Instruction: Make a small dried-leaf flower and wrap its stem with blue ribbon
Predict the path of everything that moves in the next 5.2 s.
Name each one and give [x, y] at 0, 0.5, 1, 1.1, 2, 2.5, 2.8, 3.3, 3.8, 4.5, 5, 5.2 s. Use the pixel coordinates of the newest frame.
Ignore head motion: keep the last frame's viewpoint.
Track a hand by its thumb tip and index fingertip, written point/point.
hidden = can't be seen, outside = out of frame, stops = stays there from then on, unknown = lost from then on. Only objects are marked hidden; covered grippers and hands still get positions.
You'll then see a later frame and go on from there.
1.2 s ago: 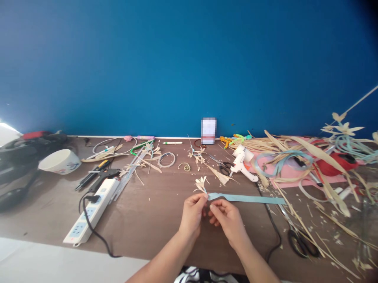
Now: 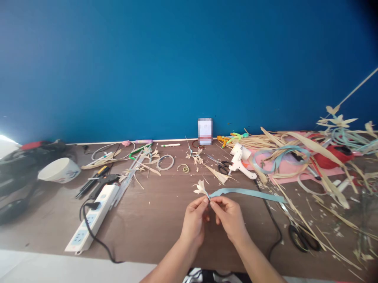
small dried-leaf flower on wire stem: [202, 189] [201, 191] [202, 194] [202, 195] [208, 189] [199, 183] [183, 177] [164, 174] [195, 179] stops
light blue ribbon strip: [245, 192] [243, 191] [243, 192] [243, 195] [246, 199] [227, 187] [223, 187] [207, 180] [221, 184] [234, 192] [234, 187] [234, 187]
white hot glue gun: [240, 164] [240, 164] [240, 164] [240, 164] [240, 164] [240, 164] [239, 161] [271, 158] [239, 209] [224, 218] [224, 218] [227, 223]
left hand: [209, 198]/[212, 202] [211, 199]/[212, 202] [212, 203]/[211, 206] [212, 204]/[211, 206] [216, 199]/[216, 204] [206, 191]/[205, 196] [190, 185]/[189, 188] [171, 182]/[170, 182] [203, 185]/[204, 187] [202, 190]/[203, 191] stops
right hand: [211, 202]/[208, 203] [210, 202]/[211, 208] [211, 207]/[213, 205] [214, 206]/[216, 202] [221, 202]/[220, 201] [242, 182]/[242, 187] [240, 171]/[245, 161] [266, 164]/[270, 161] [230, 217]/[231, 209] [221, 228]/[221, 222] [223, 227]/[221, 219] [225, 230]/[223, 223]

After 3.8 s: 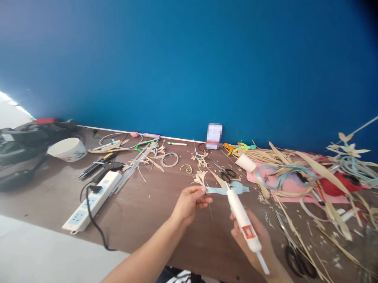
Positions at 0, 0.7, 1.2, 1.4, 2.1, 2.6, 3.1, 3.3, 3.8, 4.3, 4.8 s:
small dried-leaf flower on wire stem: [200, 181] [199, 183] [200, 183] [200, 183] [200, 184] [200, 183] [200, 183] [203, 185] [203, 184] [204, 186] [125, 144]
light blue ribbon strip: [226, 190] [239, 201] [238, 196] [238, 195] [237, 192] [237, 196] [246, 197] [241, 205] [238, 191] [245, 201] [168, 151]
white hot glue gun: [242, 219] [225, 225] [225, 225] [227, 230] [229, 231] [230, 230] [233, 230] [229, 227] [230, 228] [230, 228] [270, 184]
left hand: [207, 188]/[208, 191] [205, 193]/[207, 194] [206, 194]/[208, 195] [205, 193]/[208, 194] [205, 194]/[208, 196] [205, 195]/[208, 196] [205, 195]/[208, 195] [207, 195]/[209, 197] [207, 195]/[209, 196] [208, 197]/[210, 198] [135, 158]/[138, 155]
right hand: [232, 225]/[234, 217] [220, 234]/[221, 229] [222, 234]/[221, 225] [224, 237]/[223, 230] [224, 235]/[224, 230] [225, 235]/[224, 228] [227, 235]/[227, 231] [226, 233]/[225, 229] [226, 233]/[225, 227] [227, 235]/[226, 231] [265, 192]/[268, 183]

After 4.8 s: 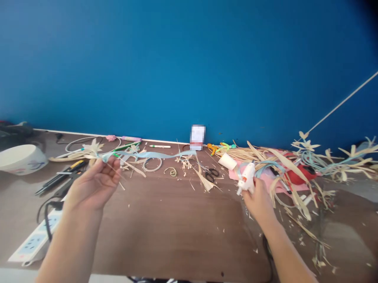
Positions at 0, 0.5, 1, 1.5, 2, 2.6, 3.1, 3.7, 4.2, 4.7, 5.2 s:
small dried-leaf flower on wire stem: [94, 150] [160, 178] [188, 191] [197, 191] [199, 193] [203, 195] [203, 195] [205, 192] [211, 193] stops
light blue ribbon strip: [148, 155] [178, 175] [217, 203] [247, 216] [239, 215] [237, 219] stops
white hot glue gun: [247, 179] [227, 171] [228, 174] stops
left hand: [109, 165]/[111, 161] [168, 188]/[169, 187] [187, 207]/[187, 211] [202, 204]/[202, 210] [202, 202]/[200, 209] [198, 205]/[202, 208] [201, 207]/[201, 209] [196, 206]/[197, 209] [199, 205]/[201, 210] [202, 204]/[201, 208] [200, 203]/[198, 207]
right hand: [244, 188]/[246, 179] [230, 180]/[230, 171] [219, 196]/[218, 167] [201, 206]/[201, 205] [201, 205]/[200, 207] [200, 202]/[201, 207] [202, 202]/[202, 207] [200, 203]/[200, 207] [203, 200]/[207, 207] [203, 202]/[205, 206] [202, 201]/[204, 205]

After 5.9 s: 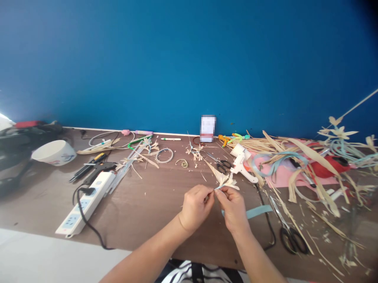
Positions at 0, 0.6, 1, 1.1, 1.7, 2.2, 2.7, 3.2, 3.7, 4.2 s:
small dried-leaf flower on wire stem: [227, 183] [224, 181] [222, 179] [223, 181] [220, 185] [214, 187] [213, 180] [209, 180] [211, 179] [203, 175]
light blue ribbon strip: [250, 213] [258, 214] [260, 212] [260, 207] [269, 214] [262, 201] [242, 221] [267, 209] [267, 221] [254, 201]
left hand: [211, 192]/[214, 196] [217, 189]/[218, 187] [217, 191]/[217, 185] [217, 192]/[216, 186] [217, 201]/[217, 194] [217, 197]/[216, 194] [216, 190]/[214, 189] [214, 190]/[213, 191] [215, 188]/[212, 189] [207, 184]/[202, 184]
right hand: [215, 189]/[216, 194] [215, 191]/[216, 194] [214, 192]/[215, 195] [214, 192]/[214, 195] [213, 201]/[213, 200] [212, 197]/[214, 199] [213, 191]/[216, 193] [213, 191]/[215, 194] [214, 190]/[214, 193] [217, 188]/[215, 190]

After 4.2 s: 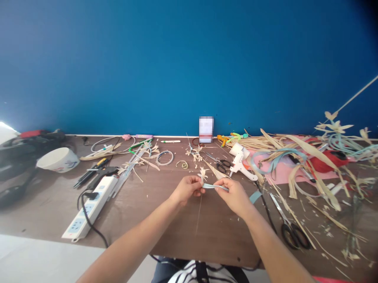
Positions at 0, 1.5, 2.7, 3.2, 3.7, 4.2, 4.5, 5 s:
small dried-leaf flower on wire stem: [203, 175] [204, 181] stops
light blue ribbon strip: [253, 198] [244, 192] [242, 198] [242, 195] [242, 200] stops
left hand: [206, 184]/[202, 185] [209, 193]/[205, 189] [207, 195]/[198, 186] [207, 196]/[198, 189] stops
right hand: [216, 188]/[214, 189] [213, 197]/[209, 198] [207, 201]/[211, 204] [212, 202]/[209, 206] [209, 201]/[211, 206] [210, 203]/[213, 209] [208, 202]/[209, 201] [208, 200]/[210, 203]

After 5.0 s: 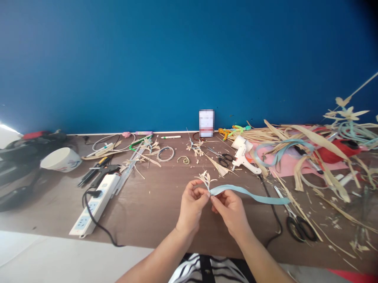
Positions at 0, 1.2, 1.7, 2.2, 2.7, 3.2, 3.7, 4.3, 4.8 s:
light blue ribbon strip: [247, 193] [246, 186] [244, 185] [252, 184] [244, 187] [244, 200] [241, 192] [253, 193] [252, 192]
left hand: [211, 192]/[202, 183] [211, 194]/[210, 194] [211, 193]/[210, 194] [212, 193]/[210, 193] [212, 194]/[211, 195] [209, 194]/[210, 196] [212, 195]/[213, 196] [213, 194]/[212, 197] [211, 192]/[209, 194]

